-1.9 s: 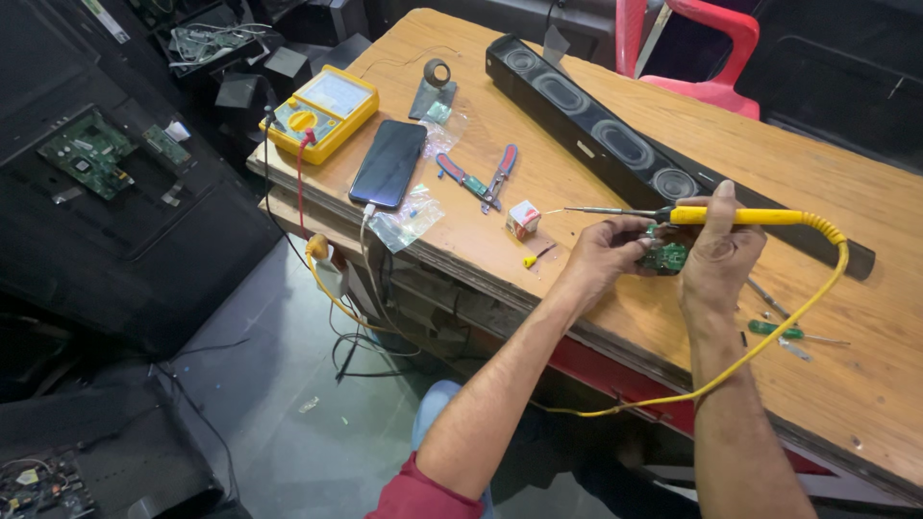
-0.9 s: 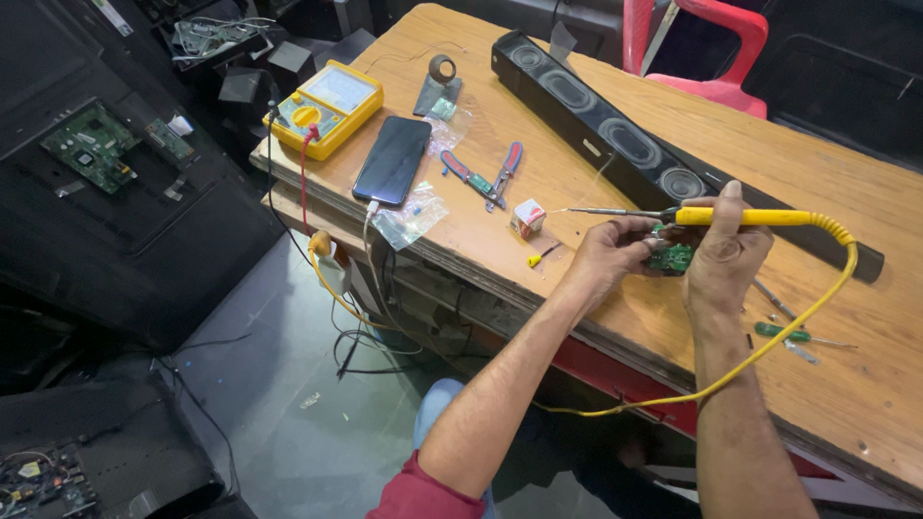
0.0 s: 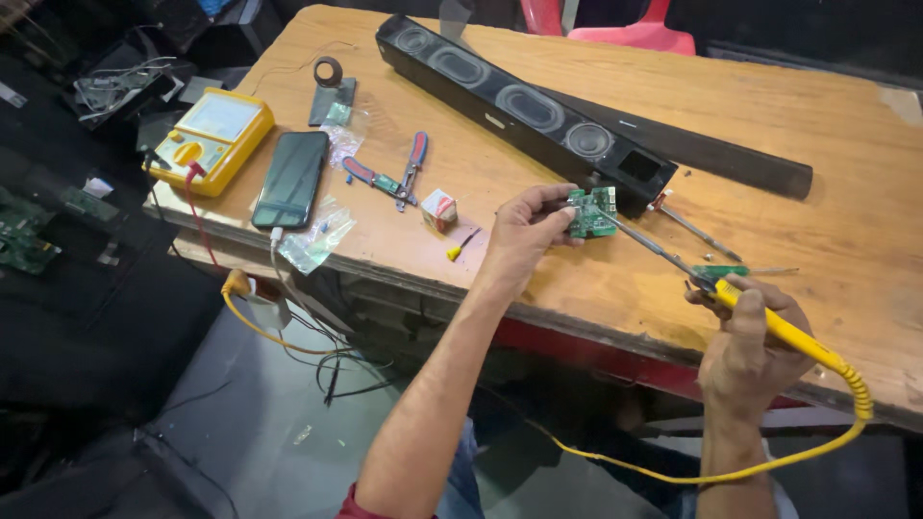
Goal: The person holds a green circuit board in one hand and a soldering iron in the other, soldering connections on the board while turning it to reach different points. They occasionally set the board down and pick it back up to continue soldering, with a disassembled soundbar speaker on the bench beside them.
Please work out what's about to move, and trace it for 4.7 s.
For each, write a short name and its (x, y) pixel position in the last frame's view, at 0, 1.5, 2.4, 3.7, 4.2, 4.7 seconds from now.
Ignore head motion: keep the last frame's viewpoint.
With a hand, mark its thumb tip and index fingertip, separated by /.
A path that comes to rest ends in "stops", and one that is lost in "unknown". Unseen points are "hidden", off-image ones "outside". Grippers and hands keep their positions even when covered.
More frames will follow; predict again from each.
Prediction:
yellow soldering iron: (731, 296) (710, 291) (750, 312) (667, 334) stops
left hand: (569, 211)/(576, 189) (570, 215)/(551, 165) stops
right hand: (755, 293)/(738, 290) (719, 288)/(714, 282) (768, 318)/(771, 300) (649, 346)/(661, 329) (647, 341)/(659, 324) (650, 334)/(663, 319)

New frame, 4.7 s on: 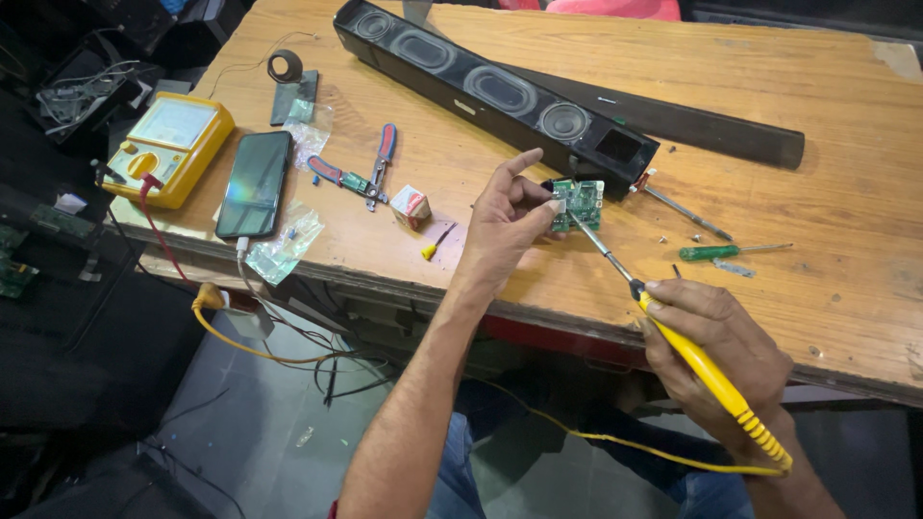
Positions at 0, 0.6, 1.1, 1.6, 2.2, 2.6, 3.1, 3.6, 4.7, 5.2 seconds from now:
green circuit board: (577, 205) (576, 204) (572, 201) (567, 198) (581, 191) (578, 180) hidden hidden (598, 205) (595, 205)
yellow soldering iron: (659, 316) (662, 318) (775, 370) (756, 369) (676, 312) (574, 198) (562, 189) (559, 191) (713, 322) (688, 307)
left hand: (555, 207)/(540, 152) (554, 204)/(539, 150) (552, 200)/(538, 150) (548, 196)/(539, 152) (559, 189)/(555, 156) (574, 197)/(569, 167) (585, 197)/(579, 170) (582, 198)/(577, 174) (575, 203)/(575, 175) (572, 205)/(570, 174)
right hand: (643, 322)/(655, 306) (641, 324)/(657, 306) (785, 379)/(783, 377) (801, 376)/(771, 365) (701, 318)/(690, 311) (582, 180)/(586, 196) (565, 169)/(571, 187) (563, 176)/(568, 185) (710, 309)/(723, 292) (687, 299)/(700, 299)

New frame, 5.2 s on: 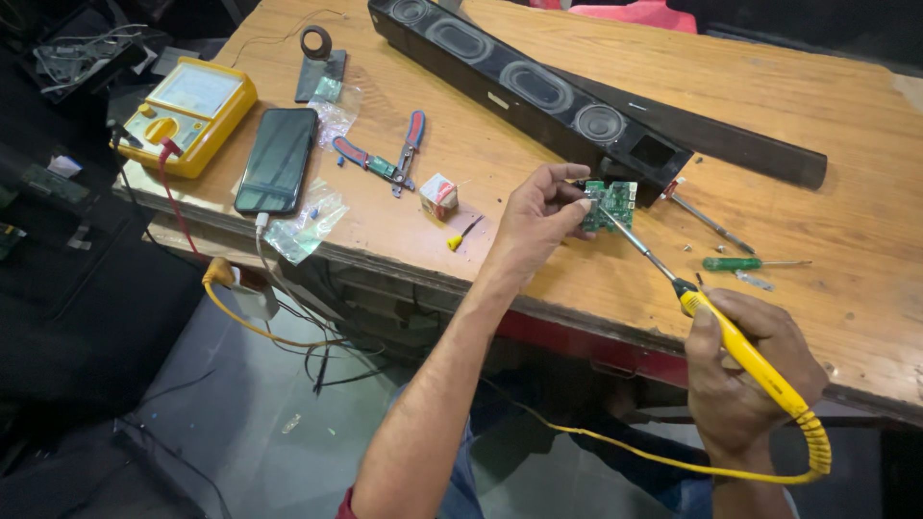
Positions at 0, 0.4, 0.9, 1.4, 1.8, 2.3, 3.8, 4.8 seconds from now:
yellow soldering iron: (702, 310) (700, 306) (694, 307) (695, 305) (709, 308) (680, 325) (665, 310) (673, 310)
right hand: (702, 302)/(715, 303) (704, 304)/(713, 302) (695, 303)/(708, 300) (699, 306)/(707, 302) (709, 306)/(719, 304) (664, 329)/(684, 319) (650, 313)/(667, 303) (659, 311)/(675, 302)

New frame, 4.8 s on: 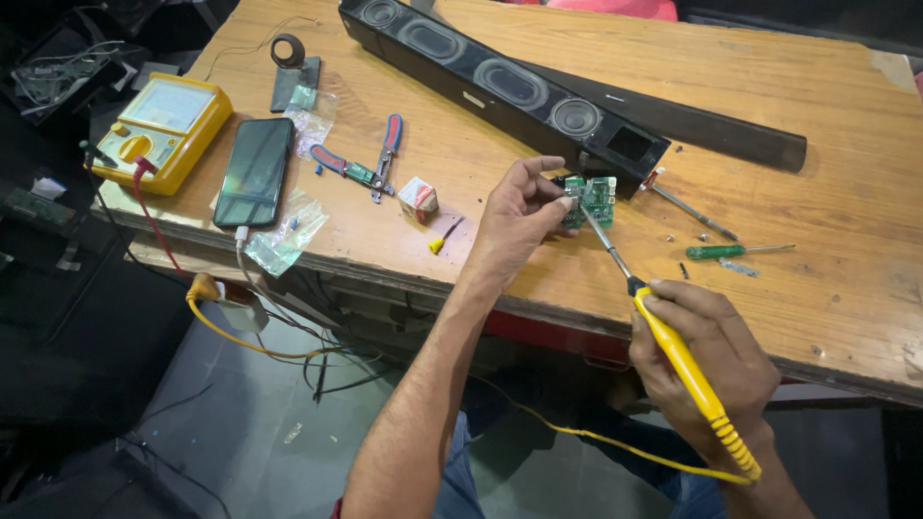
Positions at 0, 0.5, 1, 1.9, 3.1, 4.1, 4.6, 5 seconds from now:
right hand: (638, 310)/(653, 302) (638, 314)/(652, 303) (633, 315)/(650, 304) (638, 311)/(653, 303) (636, 315)/(653, 304) (649, 315)/(667, 304) (645, 312)/(662, 302) (660, 308)/(680, 298)

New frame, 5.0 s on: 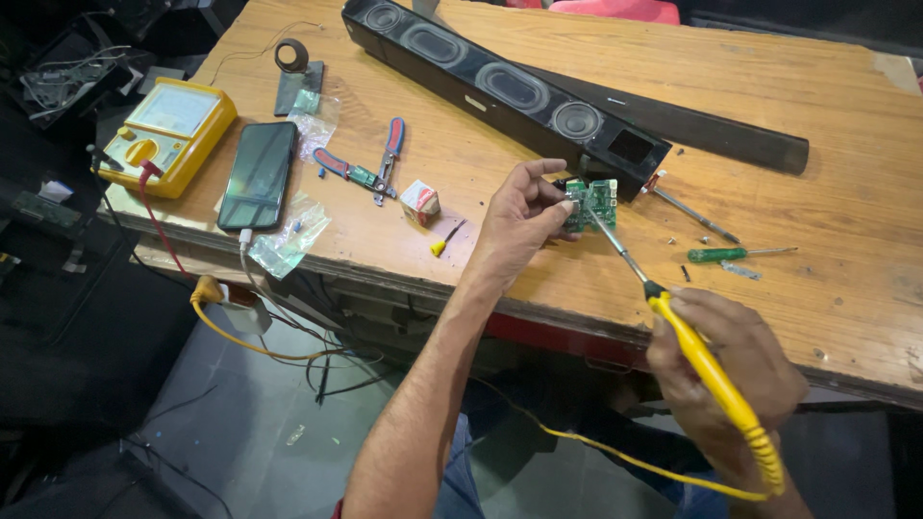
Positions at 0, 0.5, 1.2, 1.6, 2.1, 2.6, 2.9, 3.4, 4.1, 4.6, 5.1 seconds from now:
green circuit board: (590, 205) (591, 205) (590, 205) (589, 204) (588, 204) (588, 205) (587, 205) (594, 208) (599, 206) (607, 221) hidden
yellow soldering iron: (672, 314) (678, 308) (676, 302) (678, 297) (641, 318) (681, 328) (683, 314) (702, 304) (724, 239) (602, 186) (571, 210)
left hand: (570, 205)/(563, 163) (569, 205)/(562, 162) (570, 206)/(564, 161) (568, 205)/(562, 160) (571, 206)/(562, 161) (568, 203)/(560, 163) (566, 203)/(560, 163) (566, 202)/(562, 167) (571, 204)/(569, 170) (586, 202)/(589, 180) (611, 218)/(605, 189)
right hand: (664, 313)/(683, 304) (674, 305)/(692, 302) (672, 301)/(688, 294) (672, 295)/(687, 288) (630, 320)/(638, 307) (667, 331)/(680, 304) (675, 314)/(696, 303) (701, 301)/(722, 294) (738, 227)/(737, 233) (606, 164)/(608, 180) (563, 199)/(573, 196)

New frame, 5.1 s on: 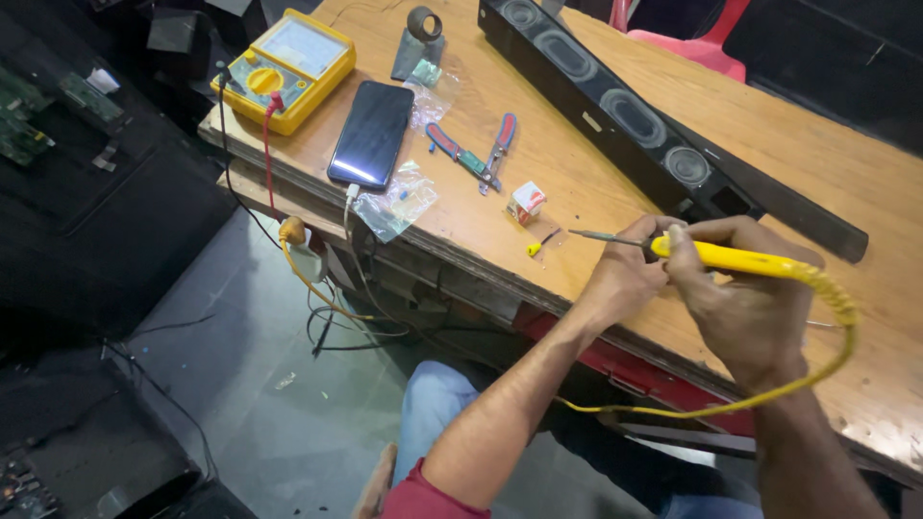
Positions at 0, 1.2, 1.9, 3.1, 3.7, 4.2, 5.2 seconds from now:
yellow soldering iron: (678, 249) (644, 236) (889, 395) (787, 381) (777, 378) (774, 383) (790, 387)
left hand: (682, 258)/(682, 231) (678, 256)/(679, 241) (663, 244)/(674, 225) (660, 248)/(674, 232) stops
right hand: (675, 237)/(682, 237) (630, 231)/(640, 226) (902, 410)/(906, 410) (775, 406)/(785, 372) (769, 410)/(777, 377) (766, 418)/(769, 381) (784, 423)/(790, 386)

